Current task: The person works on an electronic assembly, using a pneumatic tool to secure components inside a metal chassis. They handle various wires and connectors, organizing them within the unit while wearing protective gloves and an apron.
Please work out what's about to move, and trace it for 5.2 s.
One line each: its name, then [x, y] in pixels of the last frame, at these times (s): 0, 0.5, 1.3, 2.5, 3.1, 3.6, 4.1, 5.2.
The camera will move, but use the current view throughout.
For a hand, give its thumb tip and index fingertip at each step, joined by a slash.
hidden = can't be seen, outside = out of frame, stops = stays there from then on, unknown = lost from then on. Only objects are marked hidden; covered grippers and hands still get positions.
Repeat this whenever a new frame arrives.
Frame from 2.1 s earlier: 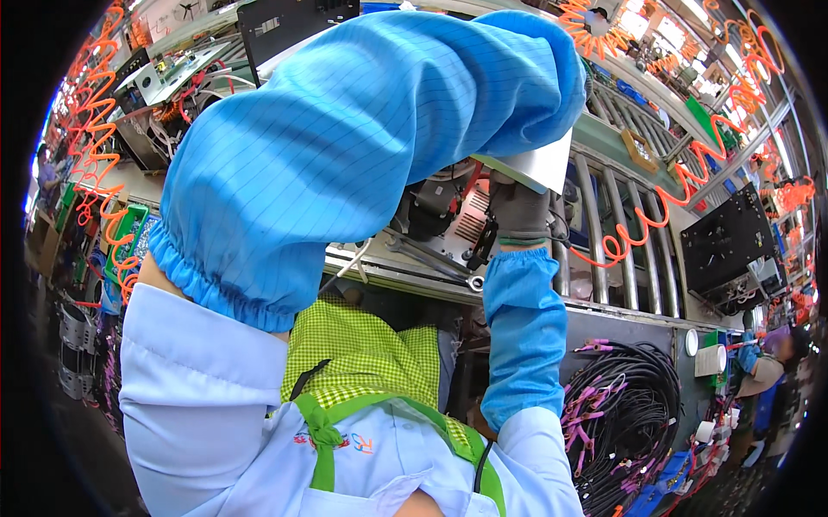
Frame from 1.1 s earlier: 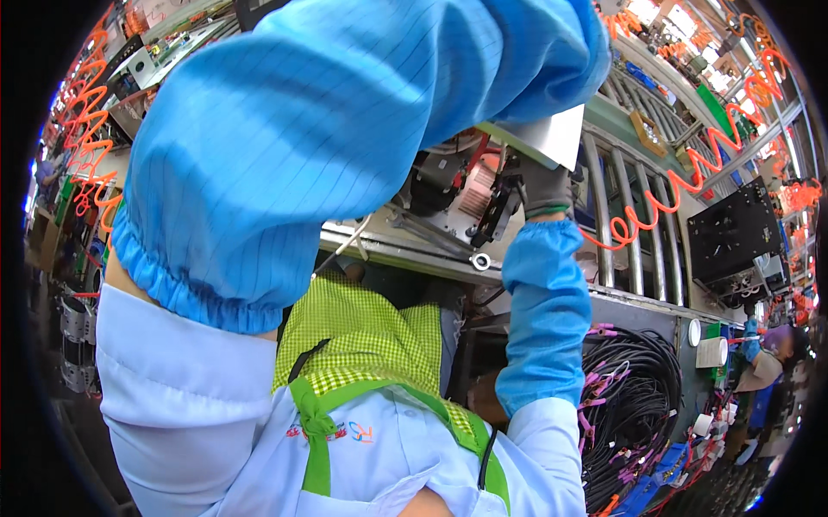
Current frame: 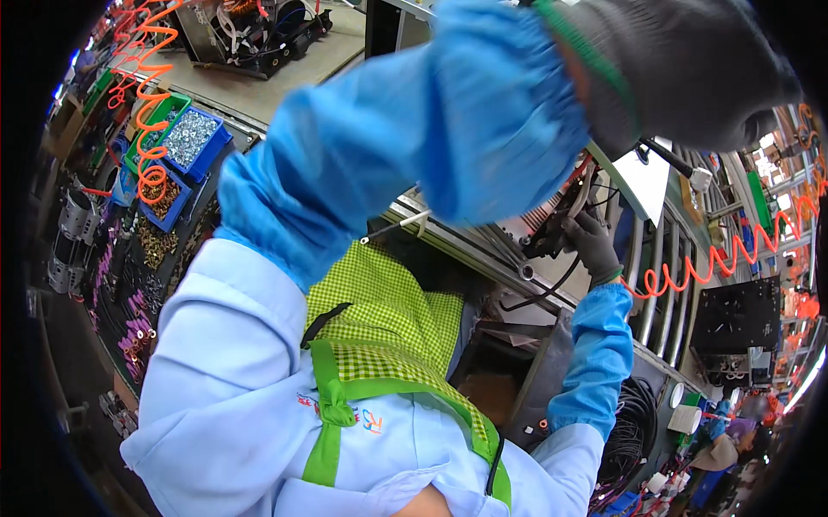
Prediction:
thick black cable: [561, 280] [572, 275] [560, 281] [549, 298] [550, 285] [546, 281] [548, 281] hidden
left hand: [749, 96]/[766, 76] [518, 253]/[517, 239] [537, 245]/[536, 241] [569, 239]/[565, 243] [560, 240]/[564, 235] [565, 236]/[563, 227] [566, 232]/[559, 231] [571, 230]/[562, 234]
right hand: [567, 217]/[559, 216] [602, 235]/[601, 240] [592, 220]/[592, 221] [584, 214]/[590, 225] [578, 218]/[583, 219] [583, 219]/[587, 218] [586, 219]/[590, 220] [573, 217]/[589, 218]

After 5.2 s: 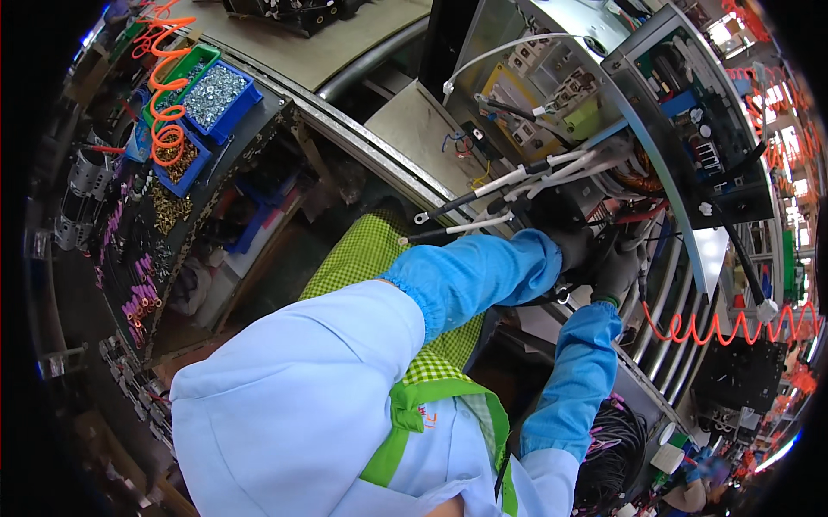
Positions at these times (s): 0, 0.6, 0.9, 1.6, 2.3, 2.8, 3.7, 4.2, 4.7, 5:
silver ratchet wrench: hidden hidden hidden hidden hidden hidden [516, 273] [561, 296] hidden hidden
left hand: [604, 246]/[593, 246] [579, 242]/[577, 237] [584, 250]/[588, 236] [579, 248]/[574, 238] [577, 248]/[579, 238] [550, 300]/[560, 289] [485, 279]/[488, 266] [566, 297]/[575, 288] [575, 292]/[562, 290] [594, 304]/[580, 308]

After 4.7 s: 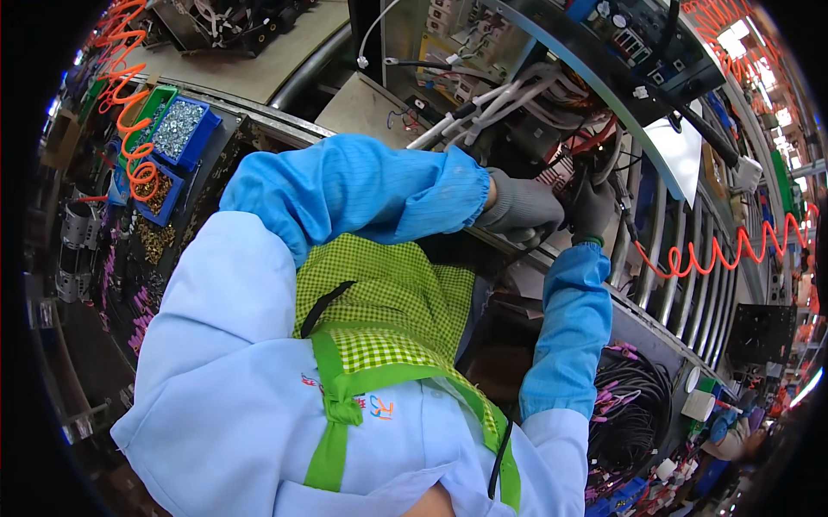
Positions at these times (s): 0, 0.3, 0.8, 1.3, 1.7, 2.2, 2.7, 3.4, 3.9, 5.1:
silver ratchet wrench: hidden hidden hidden [545, 224] [551, 208] [526, 226] [532, 224] [532, 227] [540, 227] [532, 236]
left hand: [550, 238]/[536, 238] [573, 247]/[559, 254] [551, 278]/[560, 238] [547, 229]/[539, 239] [542, 242]/[548, 221] [505, 277]/[529, 217] [507, 276]/[529, 230] [499, 281]/[527, 221] [530, 272]/[542, 213] [515, 282]/[536, 229]

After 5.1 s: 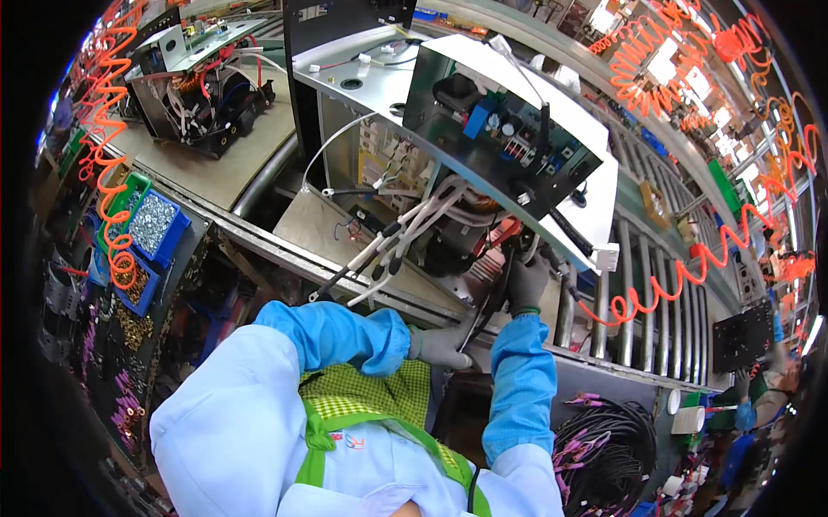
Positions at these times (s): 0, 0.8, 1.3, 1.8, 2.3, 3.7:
silver ratchet wrench: [477, 318] [447, 331] [173, 297] [174, 284] stops
left hand: [466, 362]/[477, 311] [435, 361]/[442, 324] [171, 326]/[165, 302] [151, 309]/[144, 304] [120, 397]/[116, 399] [467, 325]/[470, 306]
right hand: [517, 246]/[523, 245] [515, 257]/[522, 250] [548, 249]/[555, 239] [540, 241]/[546, 237] [537, 238]/[542, 233] [589, 372]/[579, 363]

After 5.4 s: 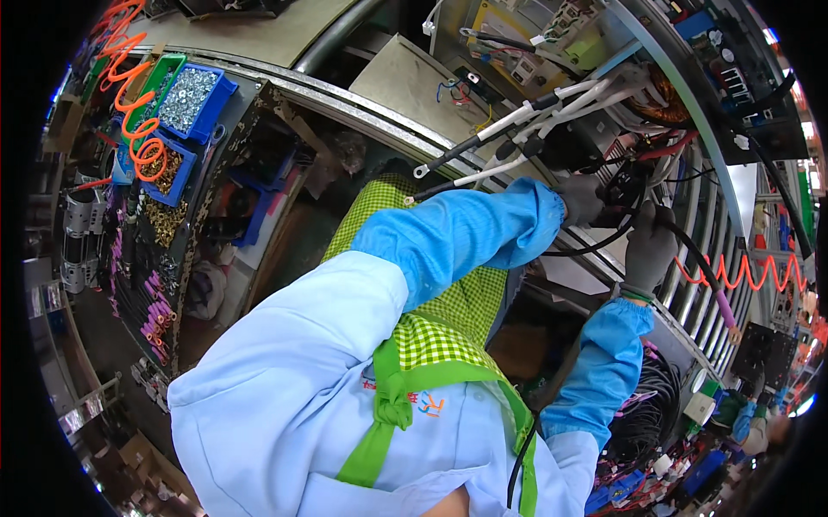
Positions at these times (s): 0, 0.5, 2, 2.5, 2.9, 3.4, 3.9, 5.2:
pneumatic screwdriver with orange coiled hose: [126, 213] [126, 213] [126, 213] [141, 222] [138, 218] [175, 222] [519, 255] [520, 248]
black cable with purple ends: [690, 247] [694, 226] [685, 187] [681, 193] [667, 185] [665, 168] [674, 166] [693, 196]
left hand: [600, 203]/[604, 197] [608, 204]/[607, 199] [375, 290]/[440, 249] [135, 238]/[144, 224] [124, 246]/[129, 234] [146, 193]/[198, 159] [552, 231]/[550, 248] [546, 237]/[546, 227]
right hand: [650, 204]/[647, 212] [631, 192]/[652, 187] [632, 181]/[647, 177] [641, 185]/[645, 193] [625, 182]/[628, 182] [623, 178]/[633, 174] [622, 178]/[631, 183] [630, 182]/[632, 186]

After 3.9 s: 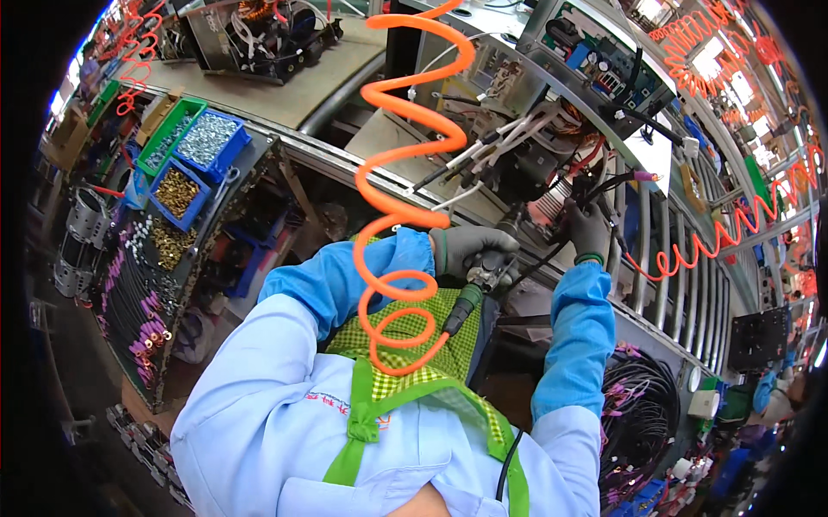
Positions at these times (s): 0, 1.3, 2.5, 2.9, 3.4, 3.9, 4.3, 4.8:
pneumatic screwdriver with orange coiled hose: [489, 265] [491, 271] [508, 272] [506, 268] [502, 266] [494, 268] [500, 265] [501, 266]
black cable with purple ends: [612, 182] [632, 199] [637, 200] [634, 199] [638, 197] [625, 200] [630, 204] [633, 203]
left hand: [514, 243]/[515, 261] [512, 259]/[512, 253] [527, 267]/[523, 257] [526, 266]/[522, 255] [525, 260]/[522, 256] [515, 268]/[514, 265] [521, 265]/[517, 254] [526, 263]/[520, 257]

